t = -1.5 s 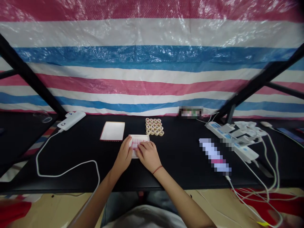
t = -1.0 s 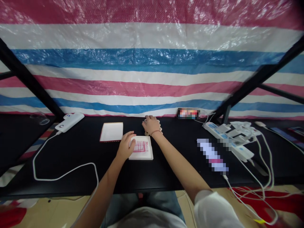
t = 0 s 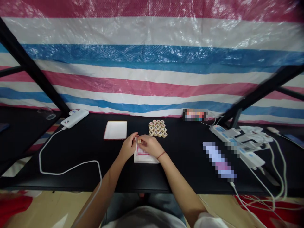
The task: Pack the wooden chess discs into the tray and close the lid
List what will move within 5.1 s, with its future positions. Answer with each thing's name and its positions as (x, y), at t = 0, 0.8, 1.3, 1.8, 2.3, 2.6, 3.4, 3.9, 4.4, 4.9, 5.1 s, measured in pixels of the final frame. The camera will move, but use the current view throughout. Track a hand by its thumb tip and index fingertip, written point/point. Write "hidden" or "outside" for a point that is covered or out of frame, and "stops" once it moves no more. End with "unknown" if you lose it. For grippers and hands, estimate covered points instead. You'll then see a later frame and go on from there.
wooden chess disc: (154, 121) (154, 121) (154, 121) (154, 121) (154, 119) (154, 119) (145, 134) (143, 140) stops
left hand: (134, 140)/(138, 133) (137, 143)/(140, 135) (136, 144)/(141, 136) (139, 142)/(142, 138) (138, 143)/(142, 140) (143, 139)/(143, 134) (143, 138)/(145, 133) (145, 141)/(145, 140) (144, 144)/(145, 141) (142, 144)/(145, 137) (141, 144)/(145, 137)
right hand: (141, 144)/(137, 142) (142, 145)/(137, 142) (140, 144)/(139, 141) (146, 151)/(144, 149) (155, 121)/(153, 119) (153, 123)/(153, 120) (144, 136)/(144, 132) (151, 132)/(151, 131) (148, 137)/(148, 133) (145, 144)/(144, 143) (146, 144)/(144, 142)

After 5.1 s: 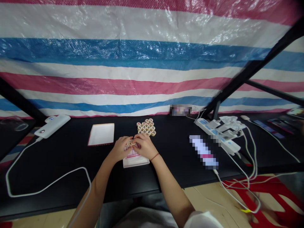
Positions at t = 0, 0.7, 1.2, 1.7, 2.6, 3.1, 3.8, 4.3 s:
wooden chess disc: (147, 120) (147, 120) (147, 120) (147, 120) (146, 118) (139, 123) (134, 133) (134, 141)
left hand: (130, 147)/(133, 138) (128, 147)/(133, 140) (132, 146)/(133, 140) (131, 145)/(134, 138) (131, 145)/(133, 137) (133, 144)/(132, 132) (134, 136)/(136, 133) (136, 142)/(136, 142)
right hand: (134, 146)/(132, 144) (132, 146)/(132, 144) (134, 141)/(134, 141) (146, 132)/(144, 132) (145, 123)/(145, 121) (137, 121)/(138, 120) (145, 133)/(146, 132) (143, 139)/(143, 138)

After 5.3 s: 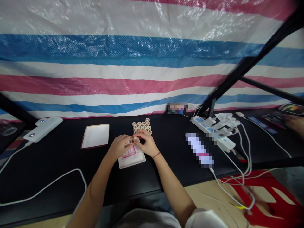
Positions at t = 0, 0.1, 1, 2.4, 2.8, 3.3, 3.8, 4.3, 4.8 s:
wooden chess disc: (148, 120) (148, 120) (148, 120) (134, 134) (141, 132) (145, 130) (142, 133) (137, 139) (136, 143)
left hand: (131, 144)/(133, 138) (131, 145)/(133, 136) (129, 147)/(131, 140) (131, 140)/(134, 134) (130, 140)/(131, 137) (137, 148)/(137, 148) (135, 145)/(137, 139) (134, 145)/(135, 141) (130, 146)/(132, 140)
right hand: (136, 139)/(133, 136) (136, 140)/(133, 136) (134, 145)/(131, 142) (132, 137)/(133, 134) (140, 132)/(140, 131) (144, 129)/(144, 130) (138, 133)/(142, 131) (136, 142)/(136, 138) (136, 145)/(135, 144)

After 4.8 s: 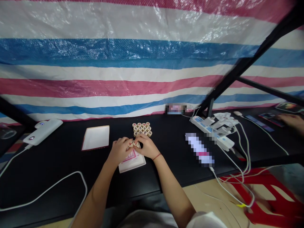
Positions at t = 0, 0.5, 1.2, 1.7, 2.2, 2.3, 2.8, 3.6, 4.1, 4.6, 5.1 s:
wooden chess disc: (134, 125) (134, 125) (132, 125) (119, 135) (119, 142) (120, 146) (123, 152) (123, 156) (121, 153) hidden hidden
wooden chess disc: (139, 125) (139, 125) (139, 125) (139, 125) (139, 125) (139, 125) (139, 125) (139, 125) (139, 125) (138, 121) (135, 120)
left hand: (130, 148)/(133, 141) (131, 147)/(133, 140) (118, 142)/(119, 137) (120, 143)/(120, 134) (119, 145)/(120, 141) (120, 148)/(121, 146) (123, 159)/(125, 159) (116, 148)/(120, 144) (119, 148)/(121, 143) (122, 150)/(122, 141) (118, 147)/(119, 139)
right hand: (136, 146)/(135, 145) (136, 145)/(136, 142) (132, 126)/(132, 125) (119, 136)/(120, 133) (130, 134)/(131, 131) (133, 132)/(134, 130) (127, 141)/(128, 136) (125, 161)/(121, 154) (124, 153)/(124, 149) (135, 124)/(138, 123) (134, 121)/(135, 120)

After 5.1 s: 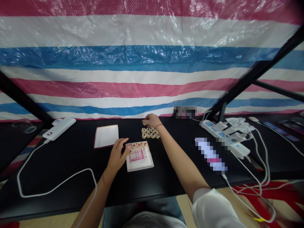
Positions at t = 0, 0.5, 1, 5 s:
wooden chess disc: (144, 122) (133, 145) (134, 153) (136, 154)
left hand: (128, 147)/(128, 139) (131, 150)/(133, 143) (125, 146)/(124, 144) (130, 149)/(131, 147)
right hand: (143, 123)/(144, 122) (132, 147)/(133, 144) (139, 156)/(134, 153) unknown

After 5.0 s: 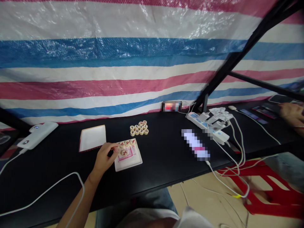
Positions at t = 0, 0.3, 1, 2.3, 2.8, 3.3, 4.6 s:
wooden chess disc: (141, 124) (141, 124) (138, 122) (138, 121) (138, 123) (135, 135) (144, 137)

